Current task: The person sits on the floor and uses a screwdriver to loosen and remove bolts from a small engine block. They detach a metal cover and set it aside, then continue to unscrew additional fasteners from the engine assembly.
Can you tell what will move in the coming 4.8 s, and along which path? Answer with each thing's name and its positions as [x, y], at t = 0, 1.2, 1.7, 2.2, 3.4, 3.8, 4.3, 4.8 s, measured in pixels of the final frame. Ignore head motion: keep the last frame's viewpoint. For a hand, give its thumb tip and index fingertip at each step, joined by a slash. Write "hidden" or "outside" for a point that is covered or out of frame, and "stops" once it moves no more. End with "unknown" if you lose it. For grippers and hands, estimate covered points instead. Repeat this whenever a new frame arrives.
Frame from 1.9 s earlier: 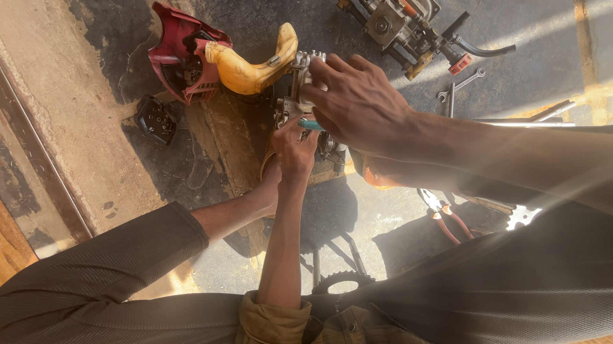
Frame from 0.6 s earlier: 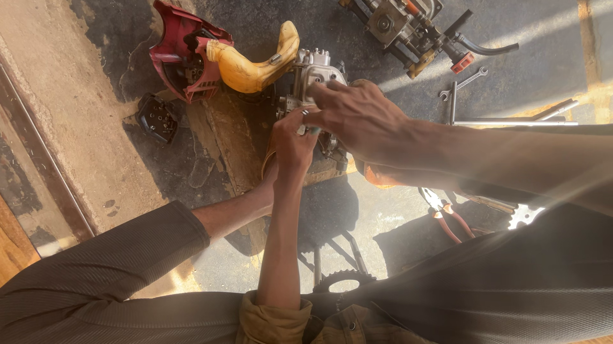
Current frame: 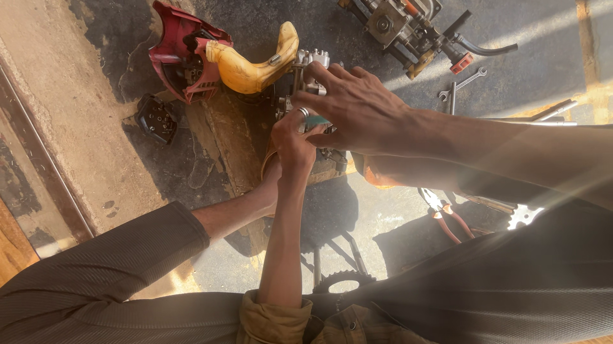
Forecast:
teal T-handle screwdriver: [315, 121] [318, 115] [316, 114] [318, 104] [386, 72] [384, 40] [350, 54] [352, 57]
left hand: [320, 116]/[319, 113] [322, 123]/[312, 125] [325, 124]/[315, 126] [327, 127]/[314, 122] [157, 116]/[156, 116] [138, 120]/[152, 121] [320, 85]/[292, 65] [346, 111]/[314, 70]
right hand: [305, 144]/[287, 97] [340, 118]/[330, 111] [326, 118]/[328, 111] [327, 104]/[333, 101] [395, 74]/[385, 60] [384, 48]/[377, 35] [350, 68]/[347, 47] [355, 67]/[354, 49]

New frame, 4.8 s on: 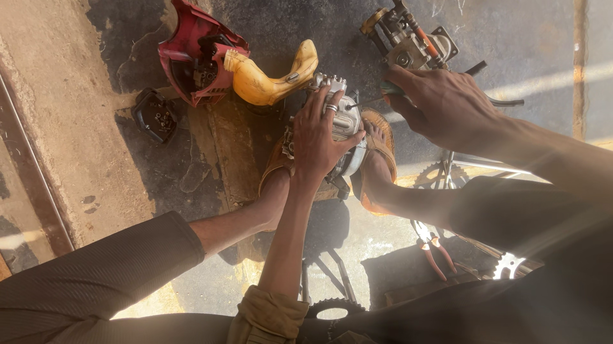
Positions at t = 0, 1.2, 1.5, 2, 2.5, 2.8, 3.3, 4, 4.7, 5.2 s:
small silver engine block: [331, 128] [333, 129] [333, 129] [332, 131] [325, 132] [325, 129] [325, 129] [325, 114] [335, 68] [336, 96]
left hand: [364, 137]/[338, 92] [363, 133]/[323, 83] [362, 132]/[323, 85] [361, 134]/[325, 85] [355, 130]/[314, 84] [350, 122]/[311, 84] [350, 128]/[317, 95] [348, 128]/[302, 83] [338, 108]/[309, 72] [335, 112]/[328, 87]
right hand: [390, 101]/[390, 82] [374, 141]/[373, 130] [376, 139]/[366, 118] [354, 119]/[354, 116] [339, 125]/[339, 116] [314, 126]/[322, 118] [326, 121]/[313, 120] [329, 127]/[317, 120] [307, 137]/[333, 113] [334, 130]/[337, 114]

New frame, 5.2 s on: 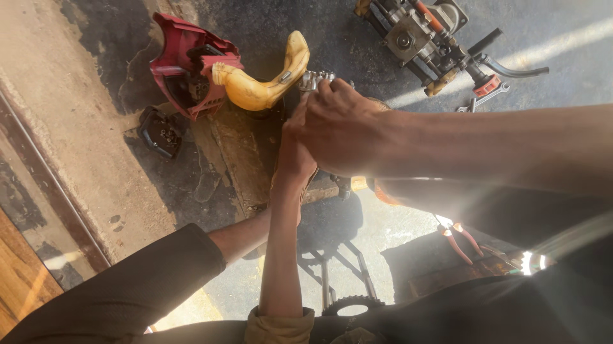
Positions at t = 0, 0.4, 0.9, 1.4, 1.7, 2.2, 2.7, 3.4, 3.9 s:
teal T-handle screwdriver: hidden [305, 97] [302, 116] [285, 109] [311, 109] [311, 113] [315, 98] hidden hidden
small silver engine block: [324, 126] [331, 165] stops
left hand: [332, 125]/[322, 100] [288, 130]/[294, 120] [321, 114]/[318, 103] [314, 109]/[315, 100] [323, 114]/[322, 100] [332, 117]/[327, 104] [325, 118]/[321, 114] [324, 116]/[318, 110] [324, 119]/[324, 112]
right hand: [329, 151]/[331, 133] [355, 158]/[285, 158] [376, 182]/[318, 146] [369, 164]/[328, 134] [368, 155]/[327, 125] [325, 150]/[322, 106] [324, 127]/[286, 116] [315, 139]/[283, 128] [329, 135]/[275, 134]

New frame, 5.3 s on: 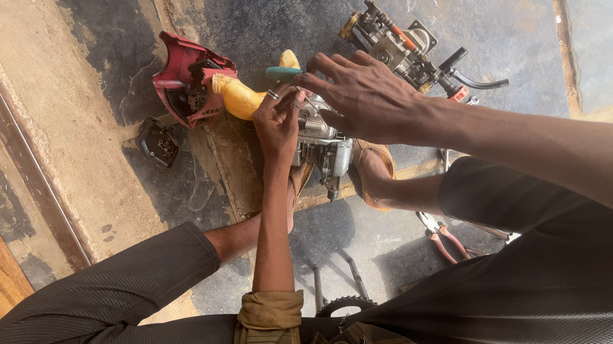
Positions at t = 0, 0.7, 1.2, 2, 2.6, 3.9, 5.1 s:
teal T-handle screwdriver: [284, 75] [303, 90] [295, 95] [313, 112] [301, 118] [298, 96] [292, 122]
left hand: [302, 94]/[299, 82] [312, 107]/[308, 100] [321, 108]/[322, 99] [316, 116]/[319, 107] [311, 105]/[313, 99] [312, 116]/[312, 112] [320, 119]/[312, 112]
right hand: [321, 114]/[296, 78] [307, 109]/[286, 61] [317, 112]/[293, 106] [310, 147]/[285, 106] [315, 158]/[284, 117] [315, 123]/[274, 107] [301, 127]/[285, 117]

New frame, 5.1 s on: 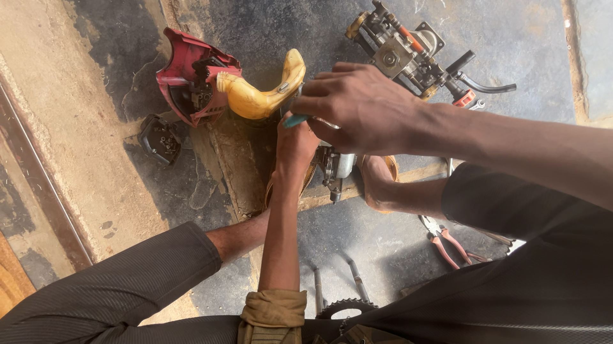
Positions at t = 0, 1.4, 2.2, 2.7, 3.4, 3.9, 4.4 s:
teal T-handle screwdriver: [297, 120] [308, 106] [304, 94] hidden hidden hidden hidden
left hand: [325, 118]/[317, 111] [332, 142]/[307, 98] [341, 142]/[301, 101] [328, 118]/[315, 108] [350, 128]/[303, 106] [352, 115]/[351, 114] [407, 96]/[395, 94]
right hand: [308, 126]/[292, 115] [314, 116]/[304, 104] [322, 111]/[320, 105] [298, 136]/[277, 117] [290, 105]/[291, 93] [291, 130]/[283, 113] [222, 152]/[217, 143]

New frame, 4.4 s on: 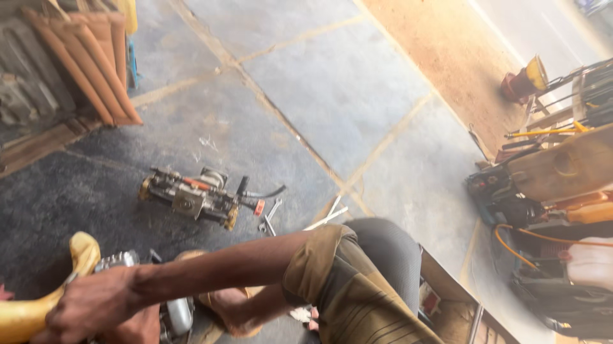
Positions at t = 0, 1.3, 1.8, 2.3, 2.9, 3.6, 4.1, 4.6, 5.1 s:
teal T-handle screwdriver: hidden hidden hidden hidden [122, 268] [125, 280] [139, 283] [118, 276] [113, 282]
left hand: [255, 199]/[246, 200] [293, 193]/[279, 186] [240, 211]/[218, 209] [190, 273]/[134, 273] [147, 282]/[147, 271] [129, 280]/[130, 272] [135, 285]/[142, 280] [126, 281]/[123, 266] [126, 280]/[127, 265]

